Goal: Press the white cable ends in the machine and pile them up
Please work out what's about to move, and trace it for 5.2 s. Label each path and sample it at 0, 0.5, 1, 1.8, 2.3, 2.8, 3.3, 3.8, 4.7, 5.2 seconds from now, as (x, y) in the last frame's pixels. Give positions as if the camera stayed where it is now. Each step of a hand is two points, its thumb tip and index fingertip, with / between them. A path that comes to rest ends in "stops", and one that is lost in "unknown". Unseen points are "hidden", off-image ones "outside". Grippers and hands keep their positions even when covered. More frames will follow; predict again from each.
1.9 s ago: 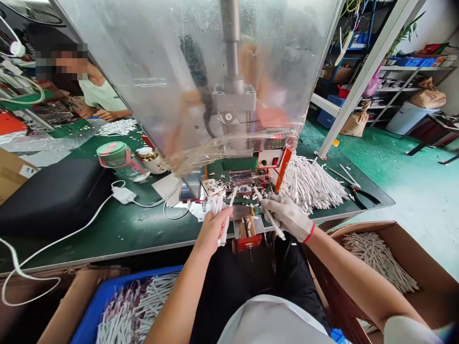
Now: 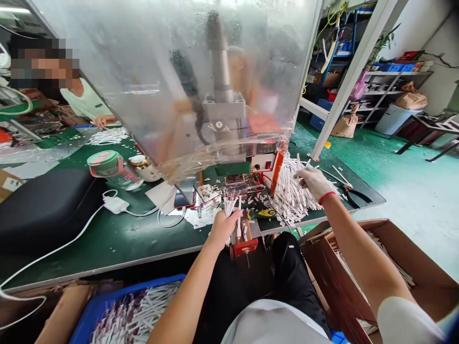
bundle of white cables: (228, 212) (200, 235) (193, 242) (211, 252) (207, 240) (204, 229) (192, 246) (217, 242) (232, 214) (196, 235)
short white cable: (239, 215) (212, 224) (207, 230) hidden hidden hidden hidden hidden hidden hidden
short white cable: (304, 170) (249, 222) (245, 213) (243, 215) (231, 216) (218, 217) (206, 231) (230, 245) hidden hidden
short white cable: hidden hidden hidden hidden hidden (254, 220) (244, 214) (242, 211) (243, 217) (210, 223)
short white cable: hidden hidden hidden hidden hidden hidden hidden hidden (311, 162) (243, 218)
left hand: (242, 211)/(241, 221) (215, 226)/(214, 237) (210, 233)/(209, 246) (226, 249)/(224, 257) unknown
right hand: (296, 174)/(298, 176) (243, 216)/(245, 221) (240, 205)/(240, 215) (266, 213)/(272, 220) (305, 178)/(306, 180) (251, 210)/(256, 216) (240, 203)/(244, 210) (242, 229)/(251, 237) (307, 167)/(306, 170) (240, 205)/(247, 211)

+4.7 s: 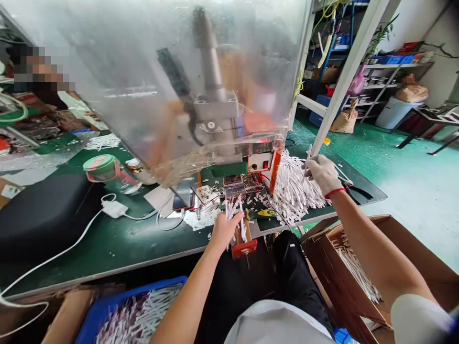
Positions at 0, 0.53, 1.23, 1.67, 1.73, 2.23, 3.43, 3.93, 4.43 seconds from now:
bundle of white cables: (230, 215) (194, 238) (210, 240) (201, 235) (209, 233) (223, 222) (194, 248) (215, 244) (231, 216)
short white cable: (242, 218) (208, 226) (228, 237) hidden hidden hidden hidden hidden hidden
short white cable: (309, 161) (240, 220) (237, 215) (237, 215) (237, 215) (227, 220) (198, 236) (234, 237) hidden
left hand: (243, 213)/(238, 223) (211, 226)/(207, 240) (229, 242)/(218, 252) (221, 232)/(214, 250) (225, 228)/(219, 246) (239, 219)/(232, 232) (211, 239)/(205, 257) (229, 246)/(220, 252) (242, 216)/(240, 222)
right hand: (306, 166)/(305, 168) (238, 206)/(245, 212) (240, 222)/(246, 227) (299, 185)/(295, 184) (302, 181)/(303, 184) (299, 182)/(303, 185) (239, 205)/(244, 214) (256, 213)/(265, 222) (302, 176)/(304, 177)

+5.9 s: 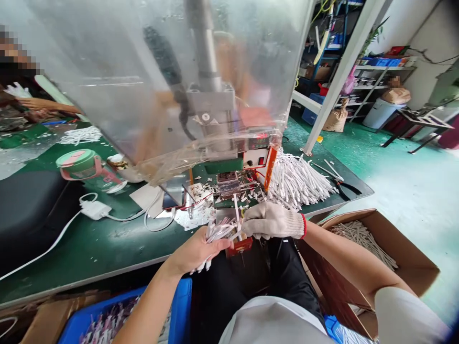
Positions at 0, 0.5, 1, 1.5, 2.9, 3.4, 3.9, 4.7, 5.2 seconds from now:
bundle of white cables: (215, 239) (210, 228) (210, 221) (180, 250) (210, 227) (217, 216) (182, 256) (181, 256) (187, 249)
short white cable: (237, 211) (237, 211) (223, 211) (196, 234) hidden hidden hidden hidden hidden
short white cable: hidden hidden (299, 163) (239, 215) (238, 214) (228, 208) (198, 240) (199, 235) (208, 234)
left hand: (234, 240)/(225, 250) (227, 221)/(219, 234) (224, 214)/(221, 226) (199, 236)/(198, 248) (221, 222)/(207, 243) (231, 211)/(227, 222) (198, 241)/(198, 255) (200, 242)/(202, 257) (207, 241)/(204, 259)
right hand: (240, 232)/(248, 239) (300, 168)/(302, 168) (292, 170)/(289, 168) (232, 199)/(236, 209) unknown

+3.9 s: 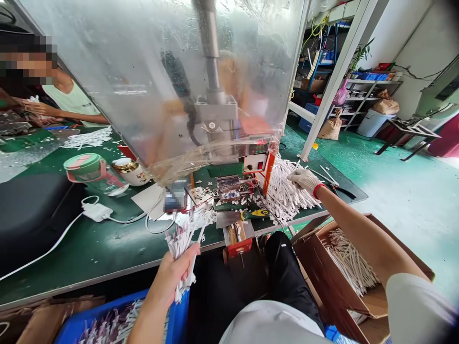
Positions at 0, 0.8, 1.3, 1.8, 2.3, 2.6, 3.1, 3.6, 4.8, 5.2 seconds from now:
bundle of white cables: (182, 256) (182, 255) (187, 250) (211, 249) (217, 218) (221, 213) (178, 253) (194, 243) (219, 216) (189, 241)
short white cable: (199, 241) (200, 236) (208, 234) (234, 247) hidden hidden hidden hidden hidden hidden
short white cable: hidden (238, 218) (238, 218) (237, 217) (237, 217) (231, 211) (195, 233) (222, 229) hidden hidden
short white cable: hidden hidden hidden hidden hidden (286, 207) (238, 216) (234, 205) (230, 212) (202, 230)
short white cable: hidden hidden hidden hidden hidden hidden hidden hidden (283, 187) (240, 216)
left hand: (199, 241)/(198, 256) (201, 242)/(202, 257) (207, 242)/(204, 260) (221, 251)/(211, 264) (229, 213)/(226, 230) (233, 210)/(231, 221) (197, 237)/(198, 250) (215, 240)/(209, 253) (231, 212)/(229, 223) (205, 231)/(205, 243)

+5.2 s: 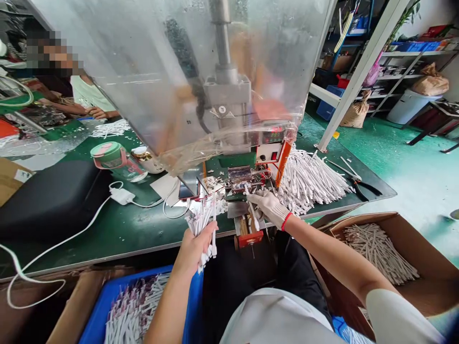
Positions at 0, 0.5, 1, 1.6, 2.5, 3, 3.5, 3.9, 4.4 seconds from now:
bundle of white cables: (202, 229) (202, 234) (227, 229) (242, 206) (195, 232) (189, 244) (202, 235) (221, 234) (233, 212)
short white cable: (214, 220) (221, 218) (253, 225) hidden hidden hidden hidden hidden hidden
short white cable: (252, 207) (250, 209) (251, 204) (251, 209) (211, 215) (204, 230) (223, 218) (244, 235) hidden
left hand: (217, 220)/(217, 232) (221, 227)/(219, 239) (243, 228)/(226, 241) (254, 204)/(248, 216) (213, 223)/(209, 240) (209, 232)/(205, 249) (220, 234)/(215, 249) (236, 242)/(224, 252) (247, 211)/(241, 216)
right hand: (245, 197)/(252, 202) (244, 192)/(251, 199) (263, 213)/(270, 220) (316, 172)/(319, 170) (249, 194)/(254, 200) (242, 192)/(246, 199) (244, 192)/(250, 196) (255, 225)/(262, 231) (319, 173)/(321, 174)

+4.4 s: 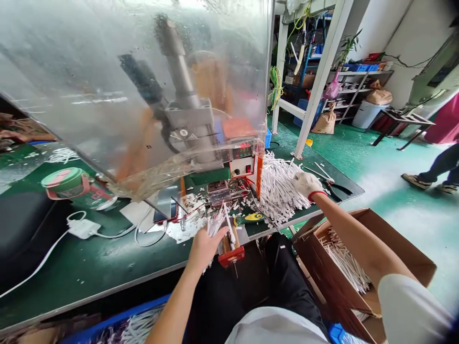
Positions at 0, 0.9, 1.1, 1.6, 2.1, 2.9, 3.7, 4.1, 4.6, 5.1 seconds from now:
bundle of white cables: (213, 229) (167, 273) (173, 269) (205, 247) (203, 234) (180, 255) (167, 273) (166, 277) (186, 264) (184, 249)
short white cable: (229, 224) (183, 249) (189, 245) hidden hidden hidden hidden hidden hidden hidden
short white cable: hidden (232, 224) (232, 223) (229, 221) (229, 221) (201, 233) (186, 248) (185, 253) (211, 248) (209, 238)
left hand: (227, 227)/(223, 233) (186, 254)/(189, 267) (192, 256)/(194, 268) (218, 252)/(207, 268) (220, 229)/(216, 235) (199, 242)/(198, 258) (186, 257)/(179, 286) (185, 261)/(188, 273) (205, 265)/(197, 279) (205, 243)/(191, 263)
right hand: (295, 180)/(297, 180) (223, 206)/(231, 211) unknown

